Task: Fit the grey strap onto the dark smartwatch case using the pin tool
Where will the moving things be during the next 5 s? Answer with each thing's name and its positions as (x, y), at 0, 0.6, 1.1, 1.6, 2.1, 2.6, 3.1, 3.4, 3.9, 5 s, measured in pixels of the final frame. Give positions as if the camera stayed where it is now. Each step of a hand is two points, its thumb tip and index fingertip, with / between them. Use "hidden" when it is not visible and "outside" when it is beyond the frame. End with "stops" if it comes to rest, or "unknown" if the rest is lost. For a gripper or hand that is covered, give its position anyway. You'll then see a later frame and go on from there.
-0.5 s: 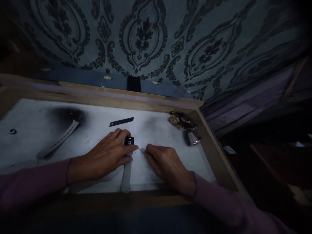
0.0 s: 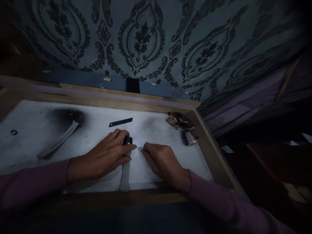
thin metal pin tool: (141, 149) (140, 148) (139, 148) (139, 147) (139, 147) (139, 145) (139, 145) (140, 145) (138, 142) (141, 139)
left hand: (129, 156)/(137, 149) (127, 156)/(133, 147) (128, 156)/(134, 147) (127, 156)/(136, 147) (126, 157)/(132, 145) (126, 156)/(134, 145) (125, 157)/(134, 145) (126, 156)/(135, 145) (126, 156)/(132, 147) (129, 157)/(132, 141)
right hand: (143, 151)/(146, 156) (144, 150)/(145, 156) (143, 149)/(144, 153) (142, 148)/(143, 151) (142, 148)/(142, 152) (142, 147)/(142, 151) (142, 147)/(142, 152) (142, 144)/(142, 150) (138, 140)/(140, 140) (138, 137)/(139, 141)

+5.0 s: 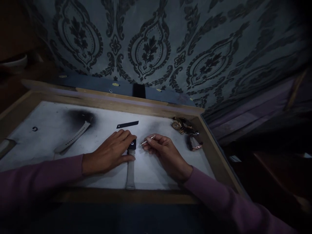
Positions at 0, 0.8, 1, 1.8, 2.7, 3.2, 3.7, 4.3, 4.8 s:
dark smartwatch with grey strap: (131, 163) (131, 163) (131, 163) (130, 163) (130, 163) (130, 163) (130, 163) (126, 165) (125, 165)
thin metal pin tool: (148, 140) (141, 141) (141, 141) (137, 147) (140, 141) (140, 142) (140, 144) (142, 149) (140, 151)
left hand: (135, 157)/(138, 142) (137, 158)/(134, 146) (136, 158)/(134, 146) (135, 156)/(133, 146) (135, 157)/(133, 145) (135, 159)/(133, 145) (134, 158)/(131, 146) (130, 161)/(134, 149) (128, 161)/(132, 151)
right hand: (144, 138)/(145, 142) (137, 140)/(137, 144) (136, 140)/(137, 144) (133, 147)/(131, 150) (136, 139)/(137, 143) (138, 139)/(139, 144) (136, 140)/(138, 145) (138, 148)/(138, 151) (138, 150)/(139, 155)

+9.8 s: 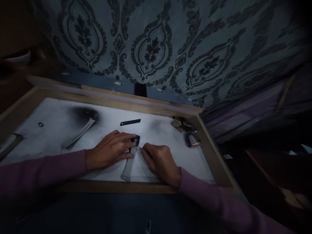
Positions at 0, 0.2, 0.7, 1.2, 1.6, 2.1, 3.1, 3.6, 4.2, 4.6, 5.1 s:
thin metal pin tool: (140, 148) (141, 147) (141, 147) (140, 147) (140, 147) (141, 145) (152, 136) (153, 134) (152, 136) (148, 137) (148, 137)
left hand: (132, 155)/(137, 144) (133, 155)/(137, 145) (133, 155)/(140, 141) (132, 154)/(137, 145) (131, 155)/(137, 145) (133, 155)/(139, 139) (136, 155)/(141, 139) (136, 155)/(141, 139) (137, 155)/(140, 139) (138, 155)/(140, 140) (140, 155)/(140, 140)
right hand: (142, 149)/(144, 156) (142, 147)/(144, 154) (142, 148)/(144, 154) (142, 148)/(144, 154) (141, 147)/(142, 152) (143, 146)/(144, 152) (153, 136)/(156, 137) (155, 132)/(156, 131) (149, 132)/(150, 139) (145, 133)/(147, 139) (145, 133)/(146, 138)

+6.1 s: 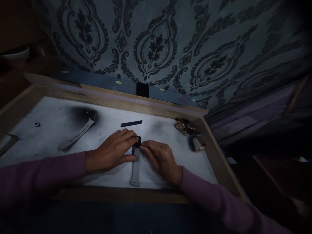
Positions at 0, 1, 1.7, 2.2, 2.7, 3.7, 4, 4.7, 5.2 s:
right hand: (140, 147)/(140, 154) (144, 140)/(145, 144) (141, 144)/(140, 148) (144, 141)/(144, 146) (144, 141)/(144, 146) (144, 142)/(144, 147) (145, 142)/(145, 147) (144, 142)/(144, 147) (142, 142)/(141, 148)

